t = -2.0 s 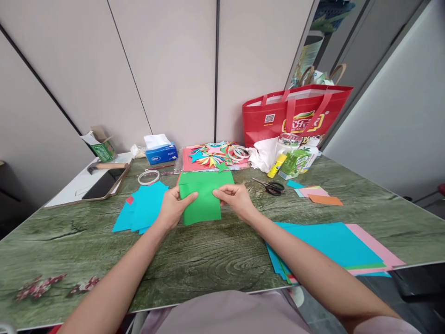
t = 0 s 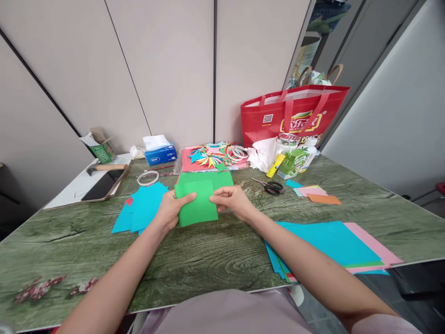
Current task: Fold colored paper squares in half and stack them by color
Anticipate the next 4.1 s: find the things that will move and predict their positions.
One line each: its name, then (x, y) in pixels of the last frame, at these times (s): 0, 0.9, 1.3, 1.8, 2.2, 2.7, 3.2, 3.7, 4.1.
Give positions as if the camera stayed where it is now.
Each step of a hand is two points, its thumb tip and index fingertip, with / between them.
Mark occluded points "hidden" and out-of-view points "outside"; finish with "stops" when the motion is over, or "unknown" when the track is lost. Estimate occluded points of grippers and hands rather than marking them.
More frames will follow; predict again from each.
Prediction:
left hand: (198, 195)/(195, 190) (197, 195)/(195, 190) (197, 195)/(195, 191) (197, 195)/(193, 191) (199, 196)/(196, 192) (200, 197)/(196, 193) (200, 197)/(198, 192) (197, 195)/(186, 201) (197, 197)/(196, 191)
right hand: (211, 200)/(213, 199) (209, 206)/(214, 207) (208, 207)/(214, 206) (208, 208)/(214, 208) (210, 201)/(215, 200) (211, 200)/(214, 201) (212, 198)/(215, 198) (216, 192)/(220, 193) (215, 194)/(219, 196)

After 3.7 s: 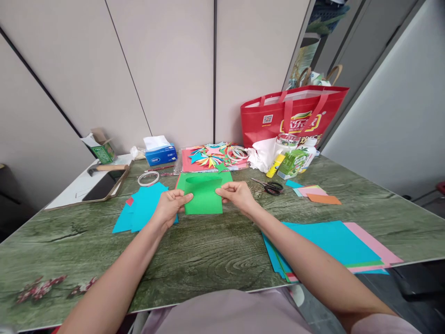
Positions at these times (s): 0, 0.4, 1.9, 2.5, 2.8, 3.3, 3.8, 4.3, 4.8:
green paper sheet: (203, 196) (203, 199) (204, 193) (206, 189) (208, 186) (207, 188) (214, 218) (212, 214) (211, 207)
left hand: (197, 195)/(186, 201) (197, 197)/(197, 192) (198, 196)/(198, 199) (199, 197)/(198, 201) (198, 196)/(194, 201) (195, 191)/(195, 195) (207, 207)/(210, 208) (202, 202)/(198, 214) (200, 199)/(202, 197)
right hand: (216, 192)/(220, 194) (215, 194)/(219, 196) (217, 191)/(221, 192) (219, 188)/(223, 189) (222, 184)/(226, 186) (218, 188)/(224, 178) (211, 199)/(209, 200) (222, 190)/(220, 192) (216, 193)/(218, 188)

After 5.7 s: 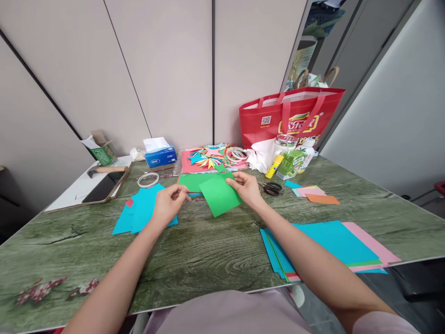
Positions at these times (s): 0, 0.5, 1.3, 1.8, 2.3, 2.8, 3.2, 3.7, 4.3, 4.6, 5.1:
green paper sheet: (220, 194) (194, 194) (145, 213) stops
green paper sheet: (195, 182) (195, 182) (204, 183) (202, 183) (193, 211) (210, 210) (210, 198) (205, 195) (203, 200) stops
left hand: (189, 192)/(190, 193) (175, 185)/(180, 184) (176, 196)/(184, 193) (181, 183)/(193, 187) unknown
right hand: (225, 182)/(227, 180) (224, 188)/(218, 187) (226, 188)/(223, 190) (226, 183)/(222, 183) (221, 188)/(218, 186) (223, 190)/(218, 188) (219, 188)/(217, 192) (216, 191)/(220, 185) (213, 194)/(216, 195) (213, 194)/(216, 199) (213, 193)/(214, 195)

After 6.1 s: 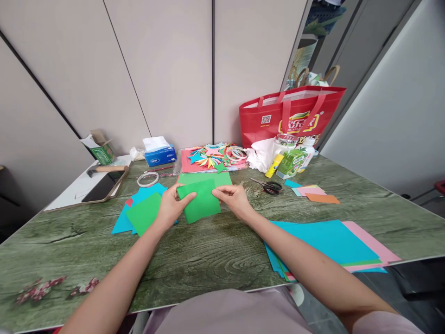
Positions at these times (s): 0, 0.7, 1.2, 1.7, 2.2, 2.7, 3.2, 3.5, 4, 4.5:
left hand: (198, 194)/(191, 191) (201, 199)/(199, 190) (202, 200)/(200, 190) (202, 201)/(202, 193) (202, 201)/(201, 194) (199, 199)/(196, 191) (198, 198)/(197, 193) (198, 198)/(197, 194) (197, 198)/(197, 195) (195, 196)/(193, 197)

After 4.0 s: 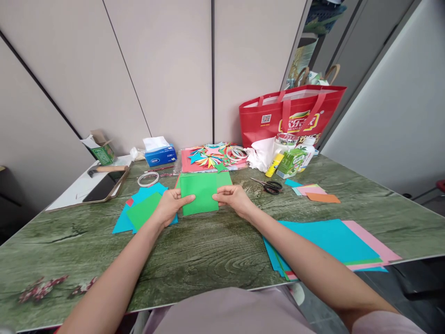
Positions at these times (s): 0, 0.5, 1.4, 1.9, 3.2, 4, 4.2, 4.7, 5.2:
green paper sheet: (199, 195) (199, 194) (201, 197) (202, 197) (202, 194) (205, 188) stops
left hand: (197, 198)/(197, 195) (195, 195)/(193, 197) (192, 194)/(187, 197) (191, 192)/(185, 194) (195, 192)/(189, 201) (197, 195)/(200, 202) (197, 196)/(201, 202) (198, 198)/(200, 204) (196, 191)/(197, 196)
right hand: (213, 198)/(216, 195) (213, 197)/(216, 196) (215, 199)/(218, 196) (215, 199)/(219, 196) (215, 197)/(219, 195) (218, 193)/(221, 190) (219, 192)/(222, 190) (220, 190)/(223, 188) (218, 193)/(222, 191)

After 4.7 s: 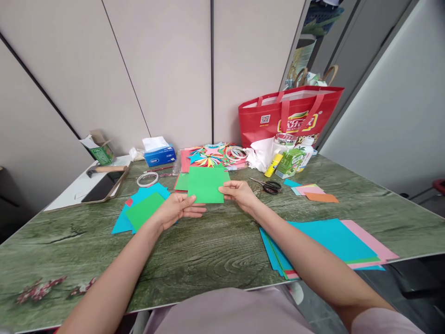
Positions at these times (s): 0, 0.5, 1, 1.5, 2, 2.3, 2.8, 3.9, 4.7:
green paper sheet: (206, 185) (205, 186) (203, 196) (204, 197) (207, 193) (208, 194) (206, 194) (152, 215) (146, 216)
green paper sheet: (181, 183) (181, 183) (181, 183) (181, 183) (181, 183) (181, 183) (181, 183) (181, 183) (202, 182)
left hand: (198, 198)/(200, 204) (196, 191)/(197, 196) (196, 202)/(205, 195) (196, 205)/(207, 199) (191, 197)/(199, 191) (195, 202)/(204, 195) (189, 198)/(197, 191) (142, 187)/(143, 192) (187, 196)/(191, 194)
right hand: (219, 190)/(223, 188) (217, 193)/(221, 191) (211, 201)/(206, 193) (210, 202)/(207, 203) (224, 188)/(219, 185) (214, 196)/(213, 183) (220, 188)/(218, 186) (220, 196)/(214, 196) (222, 189)/(221, 191)

